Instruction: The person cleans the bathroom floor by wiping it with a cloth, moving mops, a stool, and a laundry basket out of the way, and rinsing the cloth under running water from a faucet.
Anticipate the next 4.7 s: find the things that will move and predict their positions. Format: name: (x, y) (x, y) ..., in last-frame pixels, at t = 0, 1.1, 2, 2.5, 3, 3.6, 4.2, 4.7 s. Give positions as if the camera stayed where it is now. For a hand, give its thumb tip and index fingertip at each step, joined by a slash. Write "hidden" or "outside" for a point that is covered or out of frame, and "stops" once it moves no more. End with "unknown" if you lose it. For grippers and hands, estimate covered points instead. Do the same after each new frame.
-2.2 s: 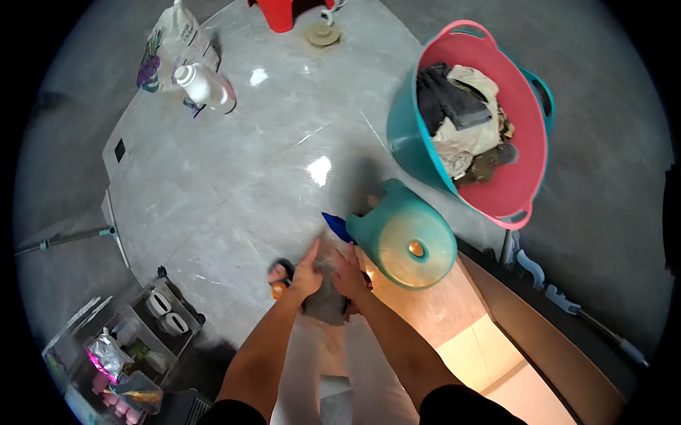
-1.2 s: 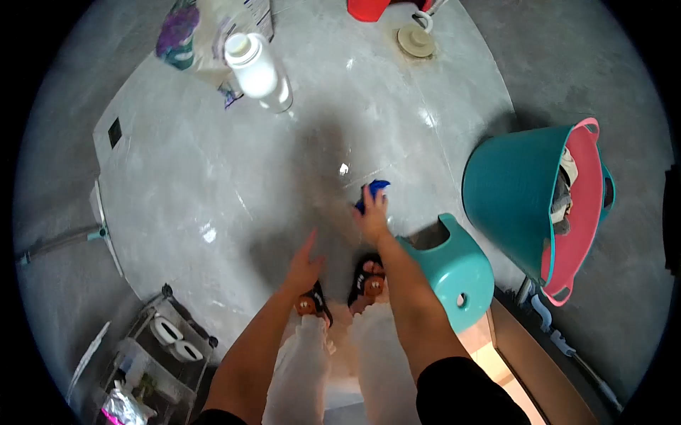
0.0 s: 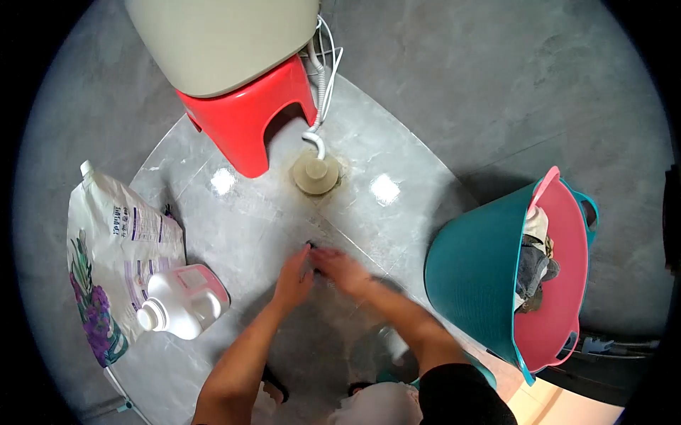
small blue cloth: (314, 251) (302, 286) (302, 286) (302, 286) (328, 223) (281, 213) (295, 231) (294, 231)
floral soap powder bag: (119, 260) (125, 246) (412, 137) (420, 139) (429, 145) stops
white detergent bottle: (186, 302) (181, 287) (460, 180) (451, 191) (442, 204) stops
left hand: (310, 271)/(308, 246) (154, 309)/(156, 305) (430, 178)/(438, 164) (413, 204)/(414, 161) (253, 333)/(243, 313) (248, 341)/(238, 325) (262, 262)/(260, 235) (264, 261)/(260, 234)
right hand: (327, 259)/(317, 245) (189, 329)/(190, 314) (433, 201)/(431, 196) (410, 213)/(438, 208) (322, 256)/(324, 236) (274, 249)/(269, 228) (304, 261)/(291, 241) (302, 258)/(291, 240)

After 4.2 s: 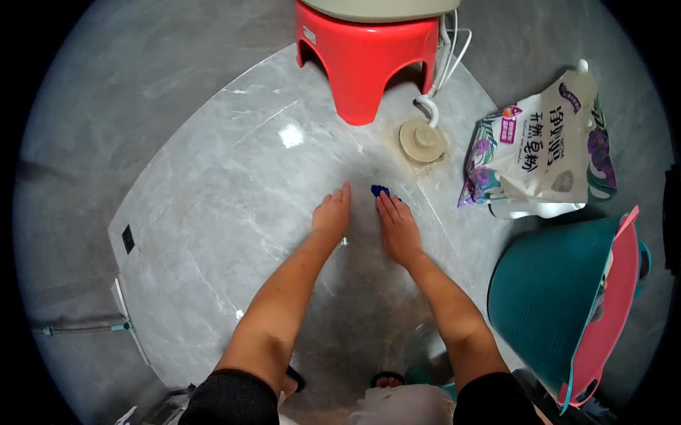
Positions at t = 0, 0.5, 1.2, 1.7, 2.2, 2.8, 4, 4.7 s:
small blue cloth: (381, 192) (380, 192) (380, 192) (380, 192) (380, 191) (298, 183) (343, 226) (281, 336)
left hand: (339, 214)/(345, 185) (341, 213)/(345, 183) (341, 212)/(345, 184) (328, 206)/(327, 179) (323, 212)/(325, 184) (263, 275)/(258, 243) (287, 348)/(291, 337) (271, 359)/(270, 348)
right hand: (387, 225)/(380, 199) (386, 222)/(381, 198) (386, 223)/(381, 198) (385, 223)/(380, 198) (384, 226)/(380, 199) (310, 201)/(303, 184) (332, 265)/(331, 240) (290, 356)/(273, 349)

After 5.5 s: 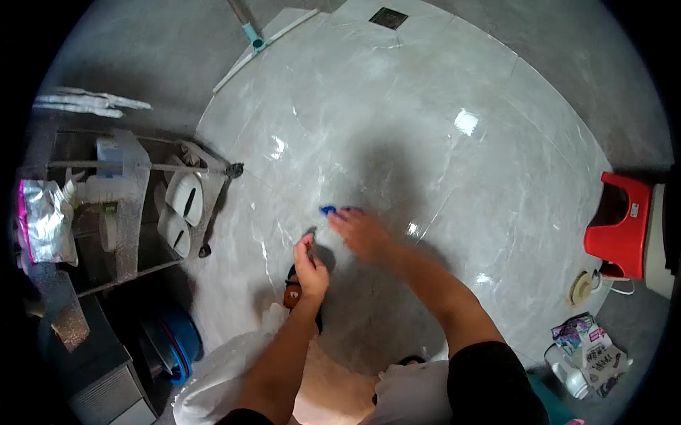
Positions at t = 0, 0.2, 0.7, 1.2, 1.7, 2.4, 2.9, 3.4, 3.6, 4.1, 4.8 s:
small blue cloth: (335, 211) (372, 259) (370, 200) (350, 150) (344, 211) (369, 283) (436, 178) (449, 182) (447, 151) (358, 126) hidden
left hand: (312, 258)/(311, 237) (306, 266)/(307, 243) (305, 276)/(305, 254) (290, 282)/(289, 261) (295, 274)/(293, 253) (325, 277)/(327, 257) (342, 273)/(350, 255) (351, 265)/(360, 244) (344, 261)/(352, 241) (295, 230)/(291, 196) unknown
right hand: (347, 241)/(333, 220) (380, 294)/(367, 274) (364, 237)/(359, 214) (339, 183)/(339, 162) (352, 251)/(344, 228) (376, 316)/(363, 296) (420, 218)/(426, 189) (430, 202)/(447, 177) (418, 167)/(434, 145) (363, 124)/(366, 101) unknown

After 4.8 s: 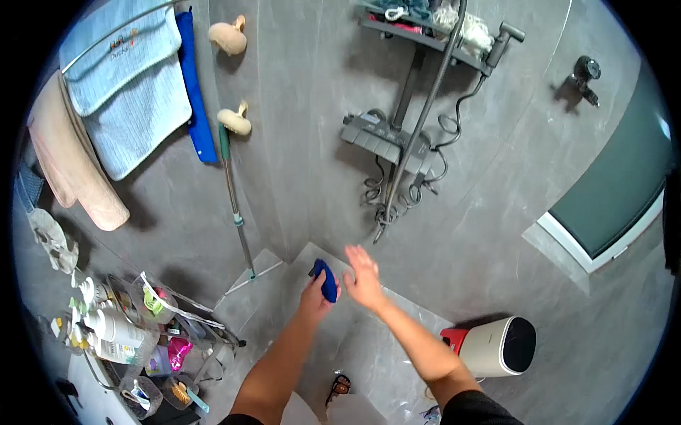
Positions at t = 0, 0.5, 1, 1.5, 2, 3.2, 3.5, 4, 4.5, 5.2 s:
small blue cloth: (325, 280) (337, 194) (342, 184) (339, 181) (338, 174) (342, 182) (343, 178) (341, 180) (347, 177) (353, 181)
left hand: (323, 272)/(328, 271) (339, 186)/(339, 185) (339, 176)/(341, 178) (325, 171)/(331, 174) (335, 170)/(337, 164) (331, 176)/(328, 177) (326, 163)/(326, 168) (328, 169)/(328, 168) (316, 174)/(315, 180) (308, 202)/(304, 202)
right hand: (347, 275)/(348, 248) (351, 167)/(355, 144) (347, 190)/(358, 180) (352, 176)/(350, 176) (350, 168)/(345, 172) (357, 163)/(353, 170) (354, 162)/(349, 167) (351, 160)/(352, 166) (358, 165)/(350, 166) (373, 161)/(366, 166)

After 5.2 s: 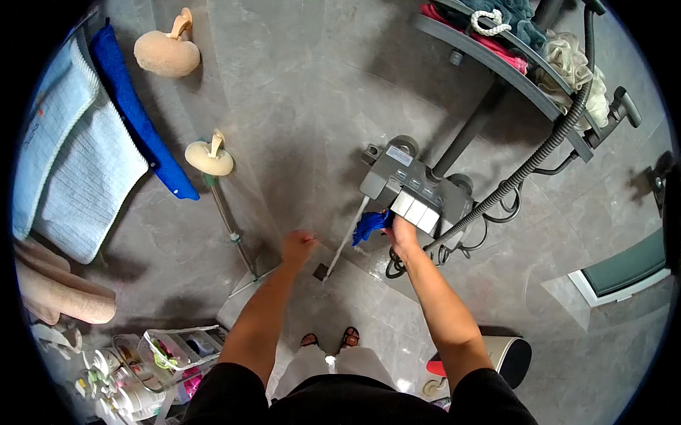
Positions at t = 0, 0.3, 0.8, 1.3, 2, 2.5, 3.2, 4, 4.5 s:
small blue cloth: (370, 225) (372, 223) (368, 228) (372, 230) (374, 242) (375, 242) (365, 234) (356, 236) (354, 233)
left hand: (314, 242)/(309, 240) (318, 243)/(316, 242) (341, 234)/(336, 233) (326, 244)/(327, 240) (348, 238)/(345, 230) (344, 228)/(348, 226) (347, 229)/(344, 234) (355, 224)/(368, 226) (355, 223)/(365, 226)
right hand: (396, 202)/(386, 205) (391, 202)/(382, 206) (396, 205)/(391, 211) (393, 205)/(391, 213) (389, 215)/(388, 217) (392, 214)/(389, 218) (382, 210)/(378, 213) (357, 223)/(356, 224) (359, 219)/(352, 226)

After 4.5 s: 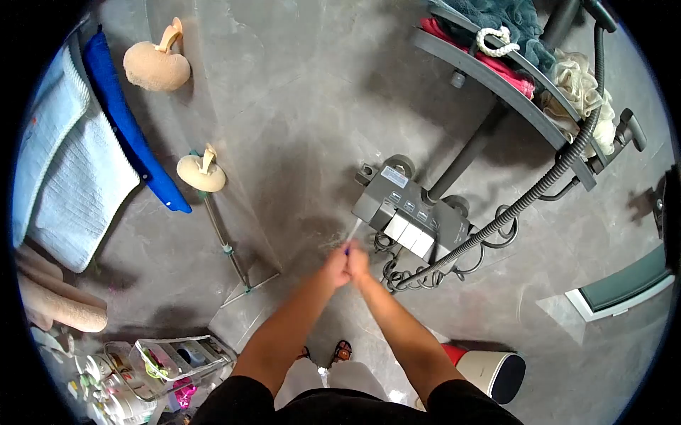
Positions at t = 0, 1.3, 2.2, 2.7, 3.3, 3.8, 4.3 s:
small blue cloth: (347, 252) hidden (341, 241) (348, 240) (348, 253) (358, 249) (361, 248)
left hand: (349, 241)/(358, 244) (341, 236)/(353, 236) (347, 233)/(354, 239) (353, 239)/(365, 237) (343, 238)/(350, 237) (311, 230)/(316, 232) (331, 244)/(332, 253)
right hand: (352, 238)/(345, 244) (342, 239)/(339, 235) (359, 235)/(346, 238) (343, 231)/(335, 231) (357, 230)/(342, 236) (371, 236)/(360, 235) (375, 233)/(364, 237)

